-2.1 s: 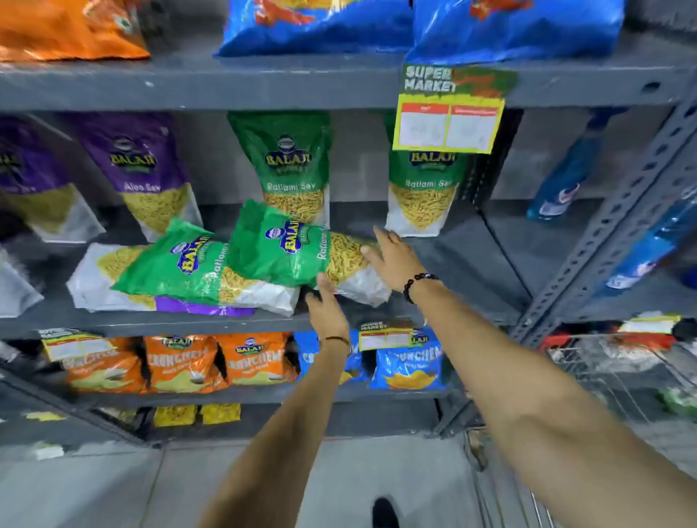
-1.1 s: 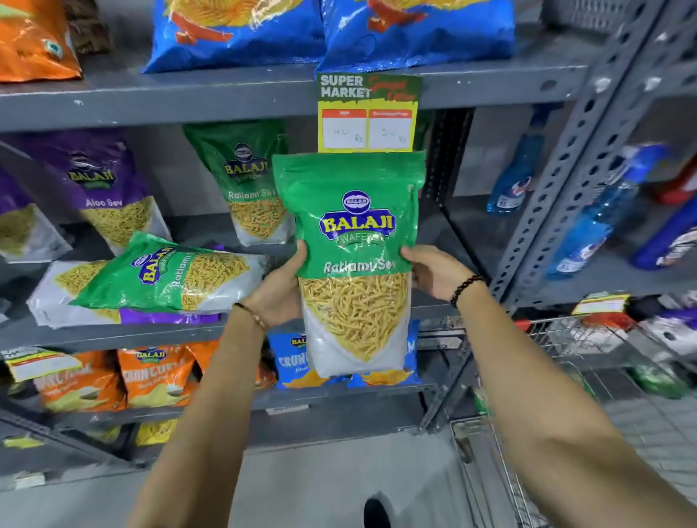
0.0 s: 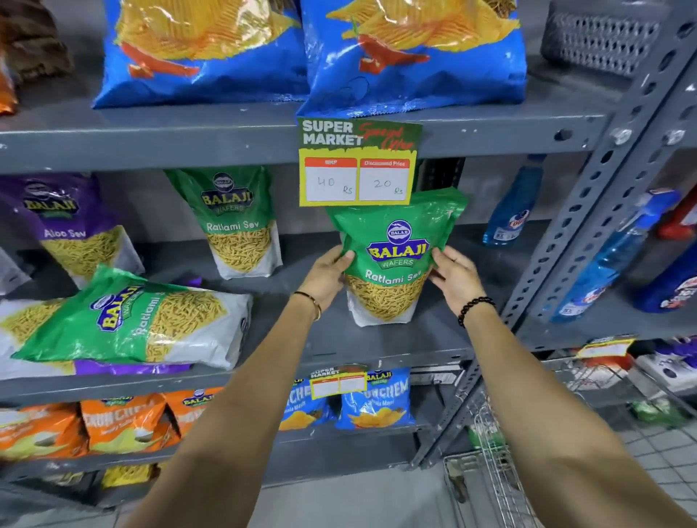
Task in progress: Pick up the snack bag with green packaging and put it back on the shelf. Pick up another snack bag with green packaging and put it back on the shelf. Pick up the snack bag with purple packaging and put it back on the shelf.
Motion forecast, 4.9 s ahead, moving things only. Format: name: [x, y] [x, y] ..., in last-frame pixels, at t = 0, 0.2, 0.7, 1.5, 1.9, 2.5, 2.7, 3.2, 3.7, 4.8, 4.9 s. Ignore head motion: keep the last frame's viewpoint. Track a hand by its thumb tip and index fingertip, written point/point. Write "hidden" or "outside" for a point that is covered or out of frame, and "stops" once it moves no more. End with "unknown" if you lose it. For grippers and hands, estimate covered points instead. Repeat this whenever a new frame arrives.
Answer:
green Balaji Ratlami Sev bag: [139, 322] [139, 322] [139, 322] [158, 319] [144, 315] [195, 278] [220, 264] [230, 261] stops
purple Balaji Aloo Sev bag: [65, 364] [65, 364] [65, 364] [65, 364] [65, 364] [65, 364] [65, 364] [65, 364] [33, 344] outside outside
left hand: [354, 258]/[361, 251] [331, 274]/[334, 276] [175, 355]/[207, 375] [124, 327]/[159, 349] [100, 298]/[129, 313] [140, 268]/[171, 276] [173, 262]/[194, 260] [136, 280]/[146, 277] [25, 304]/[37, 298] outside outside
right hand: [430, 256]/[425, 248] [430, 273]/[435, 262] [269, 337]/[297, 324] [192, 290]/[209, 293] [199, 309]/[202, 307] [253, 292]/[243, 288] [262, 278]/[253, 272] [274, 310]/[284, 308] [93, 365]/[115, 356] outside outside

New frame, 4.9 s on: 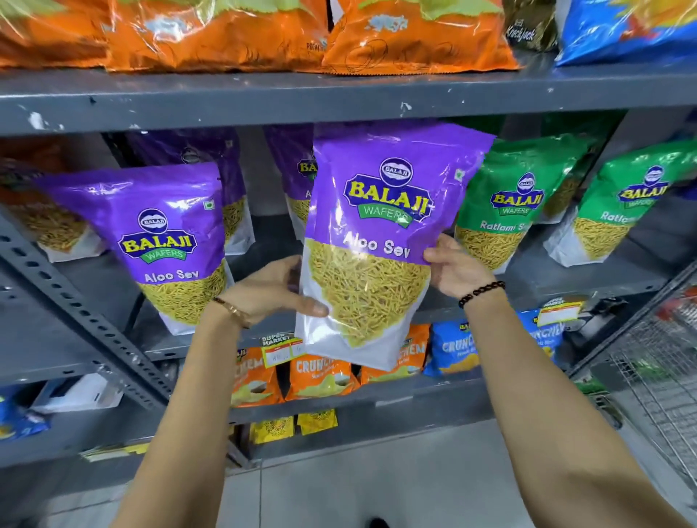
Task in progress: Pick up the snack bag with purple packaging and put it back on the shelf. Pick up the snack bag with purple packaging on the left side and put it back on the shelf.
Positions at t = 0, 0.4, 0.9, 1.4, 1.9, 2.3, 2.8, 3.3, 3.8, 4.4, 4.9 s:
purple Balaji Aloo Sev bag: [378, 242] [360, 223] [341, 222] [341, 229] stops
purple Balaji Aloo Sev bag: [163, 248] [163, 248] [163, 248] [163, 248] [163, 248] [163, 248] [175, 246] [176, 243] [177, 242] [187, 265] [187, 265]
left hand: [327, 314]/[336, 270] [324, 296]/[317, 263] [316, 287]/[304, 268] [322, 298]/[310, 286] [308, 309]/[294, 292] [219, 338]/[207, 339] [184, 332]/[167, 320] [183, 325]/[173, 318] [184, 324]/[172, 317] [185, 335]/[163, 323] [323, 332]/[315, 327]
right hand: [430, 259]/[411, 239] [392, 234]/[395, 227] [381, 268]/[377, 248] [365, 291]/[367, 268] [369, 303]/[382, 280] [311, 331]/[327, 310] [221, 323]/[237, 298] [222, 318]/[236, 297] [222, 316]/[236, 292] [234, 328]/[246, 291] [352, 317]/[357, 298]

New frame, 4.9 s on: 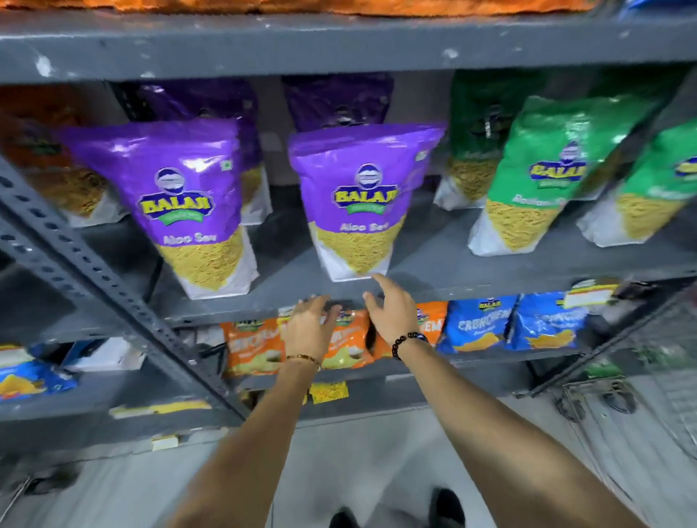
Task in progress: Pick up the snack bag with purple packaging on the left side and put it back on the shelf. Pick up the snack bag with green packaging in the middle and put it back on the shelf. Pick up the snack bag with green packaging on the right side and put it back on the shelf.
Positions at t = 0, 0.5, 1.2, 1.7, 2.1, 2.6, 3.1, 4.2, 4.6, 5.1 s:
green Balaji Ratlami Sev bag: [651, 191] [651, 191] [651, 191] [651, 191] [651, 191] [651, 191] [651, 191] [630, 184] [645, 188] [647, 187]
green Balaji Ratlami Sev bag: [544, 180] [544, 180] [534, 184] stops
left hand: [337, 307]/[329, 301] [491, 262]/[456, 240] [491, 256]/[469, 247] [491, 261]/[471, 249] [488, 260]/[468, 249] [487, 262]/[467, 249] [500, 280]/[477, 272] [611, 242]/[577, 231] [622, 244]/[596, 234] [625, 244]/[596, 234]
right hand: [367, 292]/[372, 273] [534, 255]/[555, 240] [527, 252]/[523, 239] [530, 255]/[524, 242] [529, 254]/[524, 241] [531, 253]/[525, 241] [569, 272]/[571, 249] [642, 238]/[634, 217] [656, 243]/[646, 222] [656, 242]/[646, 218]

